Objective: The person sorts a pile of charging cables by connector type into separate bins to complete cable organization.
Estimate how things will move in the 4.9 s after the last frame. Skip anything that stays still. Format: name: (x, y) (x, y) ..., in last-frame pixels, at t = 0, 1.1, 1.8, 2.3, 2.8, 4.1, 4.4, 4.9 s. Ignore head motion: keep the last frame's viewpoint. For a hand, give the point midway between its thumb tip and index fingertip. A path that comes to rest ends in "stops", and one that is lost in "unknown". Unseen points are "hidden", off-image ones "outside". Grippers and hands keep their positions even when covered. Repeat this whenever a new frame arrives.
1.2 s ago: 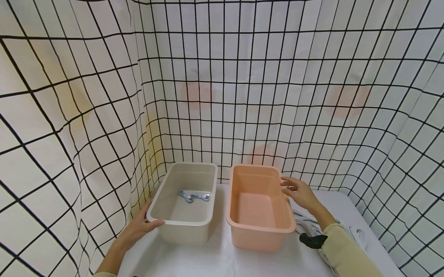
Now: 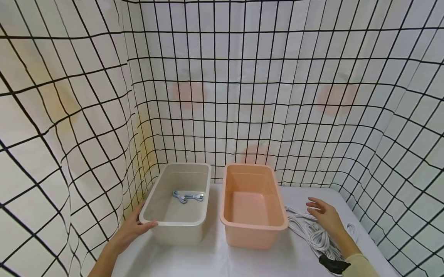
blue bundled cable with black strap: hidden (348, 253) (348, 252) (351, 249) (356, 247) (340, 219) (331, 210) (323, 205)
right hand: (310, 202) (347, 229) (346, 247) (352, 246) (356, 243) (340, 216) (331, 210) (324, 204)

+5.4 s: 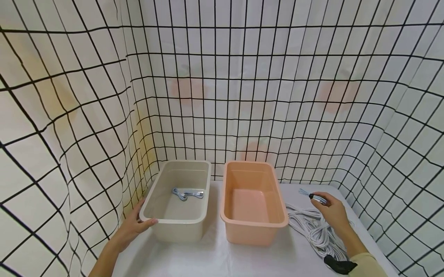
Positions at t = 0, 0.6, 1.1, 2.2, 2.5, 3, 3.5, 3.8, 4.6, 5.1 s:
blue bundled cable with black strap: (314, 197) (293, 189) (276, 183) (237, 177) (224, 179) (204, 171) (193, 197) stops
left hand: (156, 207) (156, 207) (156, 207) (156, 207) (156, 207) (156, 207) (154, 206) (155, 206) (155, 206) (149, 200)
right hand: (314, 196) (294, 188) (277, 183) (239, 178) (226, 179) (206, 171) (203, 172) (205, 171) (211, 173) (215, 173)

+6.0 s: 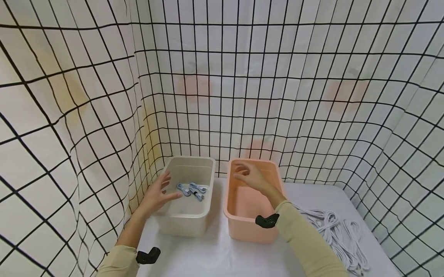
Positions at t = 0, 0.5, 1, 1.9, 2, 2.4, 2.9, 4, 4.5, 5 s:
left hand: (179, 182) (189, 183) (207, 185) (232, 193) (235, 197) (240, 202) stops
right hand: (237, 168) (244, 168) (254, 168) (275, 173) (277, 174) (287, 180) (300, 191) (329, 230) (332, 230) (338, 227)

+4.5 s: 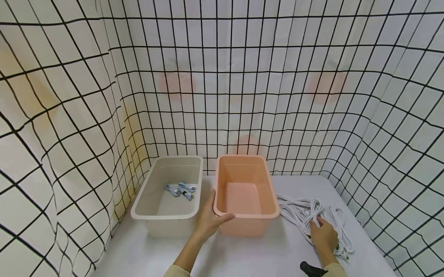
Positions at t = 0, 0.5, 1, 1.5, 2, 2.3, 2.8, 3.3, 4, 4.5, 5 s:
white bundled cable: (315, 218) (319, 216) (317, 209) (312, 200) (302, 188) (293, 181) (276, 178) (262, 176) (234, 201) stops
right hand: (319, 219) (325, 215) (322, 208) (318, 197) (310, 185) (300, 179) (283, 175) (267, 171) (253, 172) (256, 174) (261, 175)

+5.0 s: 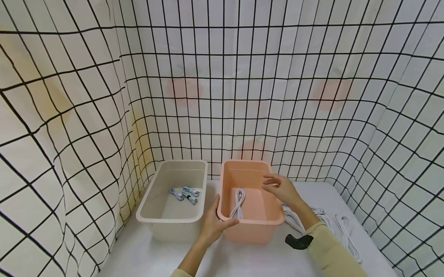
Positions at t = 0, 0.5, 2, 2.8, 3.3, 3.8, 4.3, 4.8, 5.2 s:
white bundled cable: (295, 222) (295, 222) (295, 222) (304, 228) (307, 228) (310, 219) (312, 209) (307, 196) (300, 189)
right hand: (266, 180) (278, 181) (309, 224) (308, 232) (311, 228) (315, 221) (317, 211) (313, 199) (307, 192)

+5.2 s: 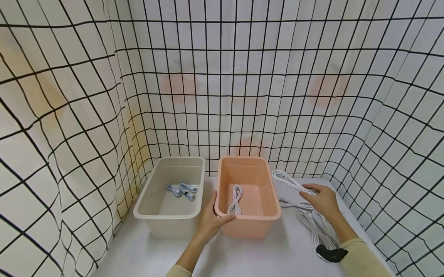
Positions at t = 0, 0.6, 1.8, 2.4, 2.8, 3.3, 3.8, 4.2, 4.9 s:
white bundled cable: (296, 185) (280, 178) (248, 205) stops
right hand: (303, 188) (288, 181) (270, 178) (276, 180) (281, 182) (293, 190) (307, 204) (310, 212) (314, 225)

